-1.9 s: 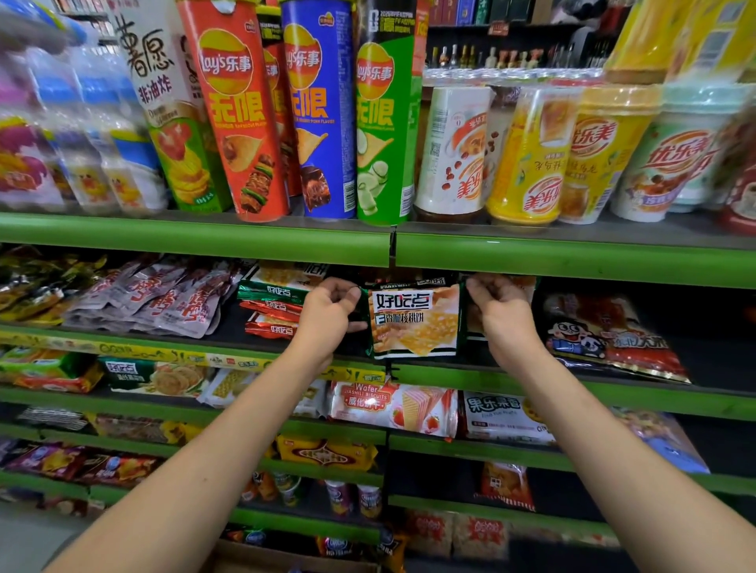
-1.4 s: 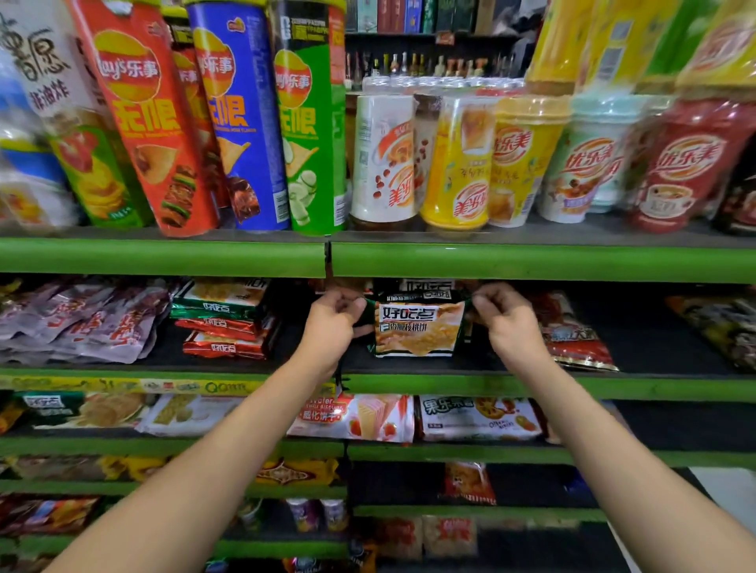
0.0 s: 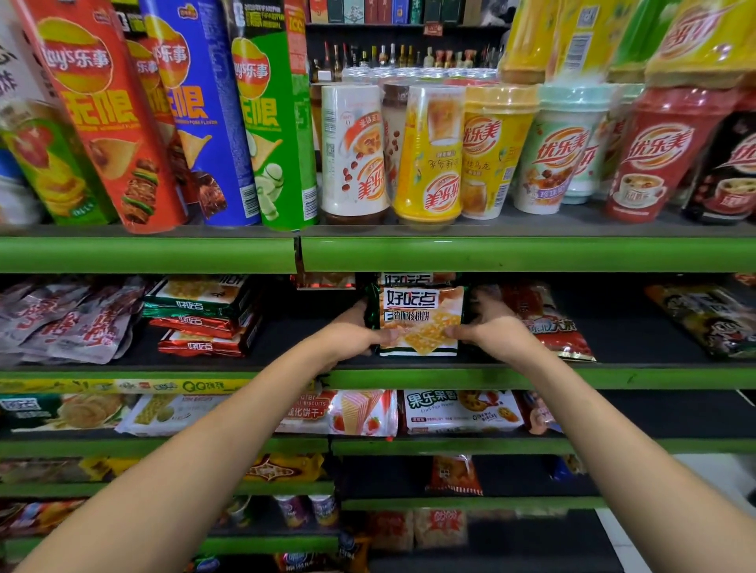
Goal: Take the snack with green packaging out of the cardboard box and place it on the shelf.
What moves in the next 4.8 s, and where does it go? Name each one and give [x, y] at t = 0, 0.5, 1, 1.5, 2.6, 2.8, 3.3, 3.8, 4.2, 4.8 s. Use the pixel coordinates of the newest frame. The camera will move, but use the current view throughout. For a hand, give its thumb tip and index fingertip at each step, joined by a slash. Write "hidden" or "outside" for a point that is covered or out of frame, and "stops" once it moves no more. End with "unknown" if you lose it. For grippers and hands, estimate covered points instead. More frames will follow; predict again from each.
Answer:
green-edged biscuit pack: [198, 294] [198, 294] [198, 294] [203, 296] [291, 352] [290, 356] [303, 353] [337, 341] [372, 354] [420, 277]
left hand: [400, 332]/[367, 298] [386, 319]/[364, 296] [219, 302]/[226, 308] [166, 287]/[168, 294] [235, 344]/[238, 346] [233, 346]/[234, 350] [250, 335]/[253, 345] [306, 404]/[297, 315] [344, 393]/[330, 340] [386, 292]/[371, 273]
right hand: [443, 332]/[469, 292] [452, 318]/[477, 300] [334, 322]/[329, 321] [225, 287]/[246, 300] [314, 322]/[332, 307] [316, 324]/[335, 310] [332, 323]/[343, 307] [374, 304]/[388, 311] [404, 406]/[414, 329] [450, 295]/[461, 268]

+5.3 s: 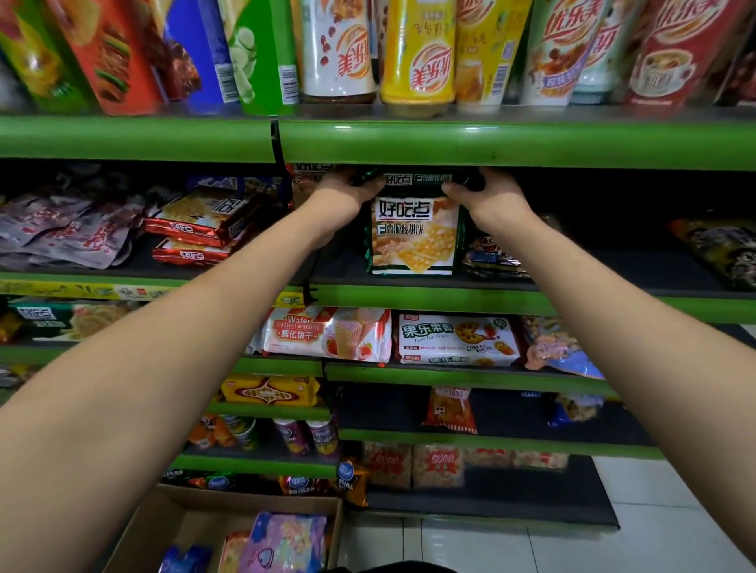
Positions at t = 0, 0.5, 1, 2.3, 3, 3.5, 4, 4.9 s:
red-edged biscuit pack: [202, 214] [202, 214] [202, 214] [244, 217] [248, 219] [247, 216] [244, 214] [273, 198]
left hand: [383, 181]/[371, 169] [353, 200]/[344, 188] [198, 217]/[202, 216] [199, 213]/[201, 208] [224, 219]/[229, 221] [222, 220]/[228, 222] [223, 220]/[228, 224] [280, 223]/[283, 220]
right hand: [440, 180]/[469, 167] [460, 217]/[470, 210] [306, 227]/[302, 226] [285, 215]/[284, 199] [298, 235]/[304, 221] [306, 233]/[310, 218] [307, 235]/[314, 219] [319, 244]/[328, 221]

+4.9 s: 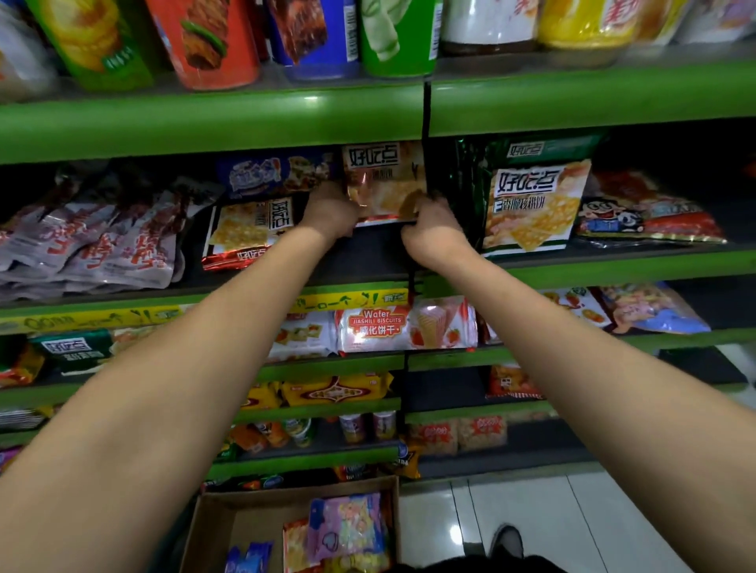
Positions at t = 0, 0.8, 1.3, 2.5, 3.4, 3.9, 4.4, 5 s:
red-edged biscuit pack: [384, 181] [404, 167] stops
red-edged biscuit pack: [248, 232] [248, 232] [248, 232] [310, 210] [349, 228] [351, 228] [357, 224] [394, 205]
left hand: [350, 208]/[347, 203] [371, 191]/[357, 198] [291, 173]/[277, 181] [283, 222]/[250, 199] [293, 227]/[295, 223] [294, 225]/[296, 221] [323, 235]/[310, 237] [363, 230]/[352, 225]
right hand: [411, 229]/[411, 200] [412, 254]/[406, 253] [413, 253]/[408, 250] [337, 209]/[344, 207] [396, 213]/[395, 211] [401, 213]/[399, 216] [407, 212]/[404, 213] [441, 255]/[430, 236]

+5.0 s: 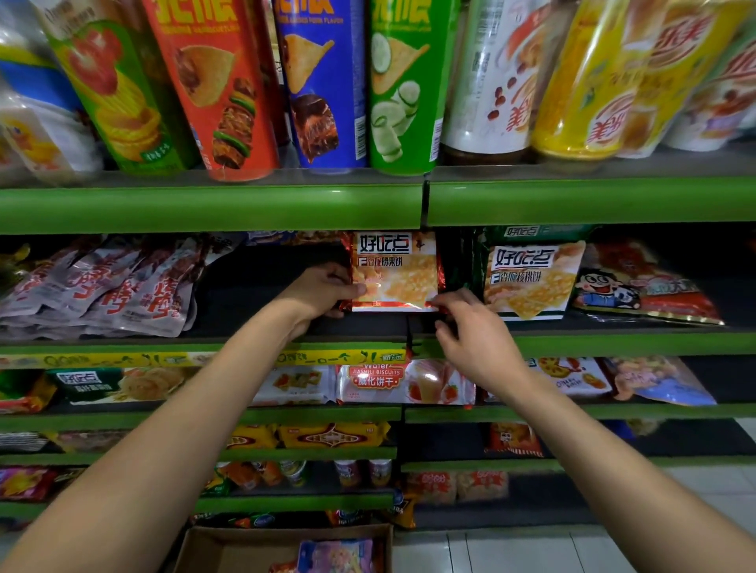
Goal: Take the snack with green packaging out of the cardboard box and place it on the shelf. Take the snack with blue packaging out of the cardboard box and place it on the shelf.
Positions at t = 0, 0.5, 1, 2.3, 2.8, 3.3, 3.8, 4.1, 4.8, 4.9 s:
left hand: [366, 289]/[356, 283] [373, 285]/[361, 279] [340, 351]/[343, 349] outside unknown
right hand: [439, 320]/[429, 300] [447, 321]/[441, 297] [451, 360]/[441, 342] outside outside outside outside outside outside outside

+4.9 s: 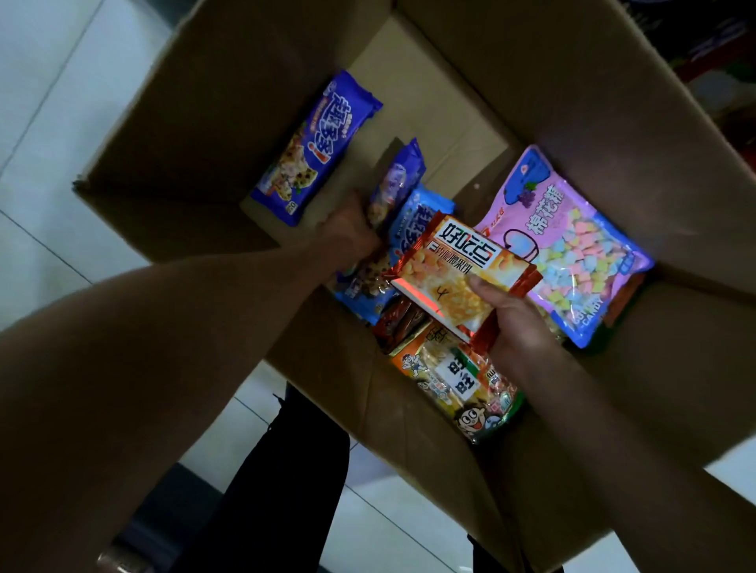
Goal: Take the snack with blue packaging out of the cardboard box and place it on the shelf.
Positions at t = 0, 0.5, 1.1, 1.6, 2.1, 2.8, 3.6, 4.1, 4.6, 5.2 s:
red-edged biscuit pack: [463, 278] [437, 263] [439, 264] [415, 236] [421, 245] hidden hidden hidden hidden hidden
bunch of blue cookie packs: [387, 225] [355, 176] [358, 162] [370, 199] [362, 226] hidden hidden hidden hidden hidden
left hand: [388, 239]/[354, 190] [350, 178]/[293, 130] [342, 181]/[331, 159] [368, 202]/[369, 209] [372, 210]/[377, 226] unknown
right hand: [463, 276]/[470, 280] [438, 267]/[436, 262] [437, 269]/[438, 261] [416, 255]/[424, 245] [424, 238]/[417, 234] unknown

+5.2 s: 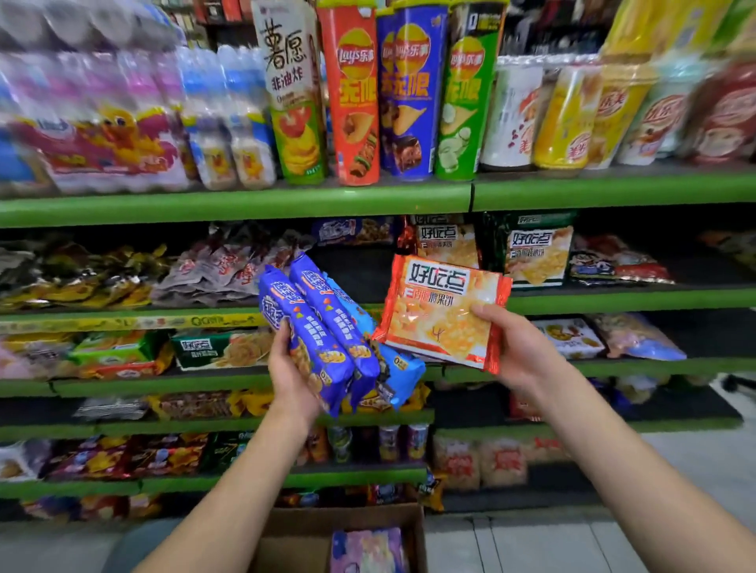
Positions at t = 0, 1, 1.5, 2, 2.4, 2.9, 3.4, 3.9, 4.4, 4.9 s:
red-edged biscuit pack: [444, 312] [476, 279] [468, 263] [456, 263] stops
bunch of blue cookie packs: [330, 334] [342, 298] [338, 294] [322, 292] [326, 293] [330, 292] [322, 294] [329, 289] [336, 294] [337, 297]
left hand: [294, 319]/[325, 311] [311, 282]/[331, 279] [307, 278]/[324, 276] [285, 278]/[307, 274] [288, 277]/[309, 276] [293, 275]/[313, 274] [289, 278]/[305, 275] [294, 273]/[314, 272] [305, 275]/[326, 276] [303, 279]/[327, 280]
right hand: [467, 311]/[449, 305] [496, 278]/[486, 268] [485, 263]/[482, 248] [472, 260]/[476, 246] [472, 260]/[485, 245] [452, 275]/[445, 264] [443, 281]/[438, 260] [446, 284]/[440, 275] [414, 283]/[408, 277] [381, 325]/[366, 308]

